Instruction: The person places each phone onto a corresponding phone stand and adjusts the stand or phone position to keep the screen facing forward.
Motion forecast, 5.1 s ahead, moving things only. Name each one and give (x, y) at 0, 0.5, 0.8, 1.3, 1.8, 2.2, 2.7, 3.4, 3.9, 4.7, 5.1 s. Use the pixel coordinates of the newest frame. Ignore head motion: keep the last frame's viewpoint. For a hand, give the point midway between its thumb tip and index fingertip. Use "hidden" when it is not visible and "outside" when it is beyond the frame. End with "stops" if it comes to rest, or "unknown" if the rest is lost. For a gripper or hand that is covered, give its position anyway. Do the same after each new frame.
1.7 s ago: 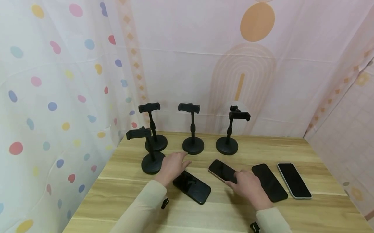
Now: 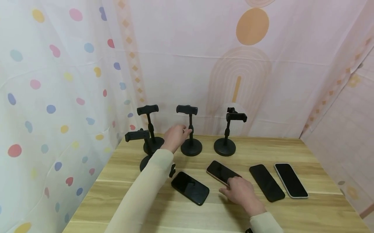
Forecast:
black phone stand: (191, 129) (191, 129) (191, 130) (191, 130) (197, 130) (202, 131) stops
left hand: (180, 129) (183, 123) (185, 125) (184, 124) (190, 124) (194, 125) (194, 126) (188, 122) (185, 116) (189, 109) (191, 110)

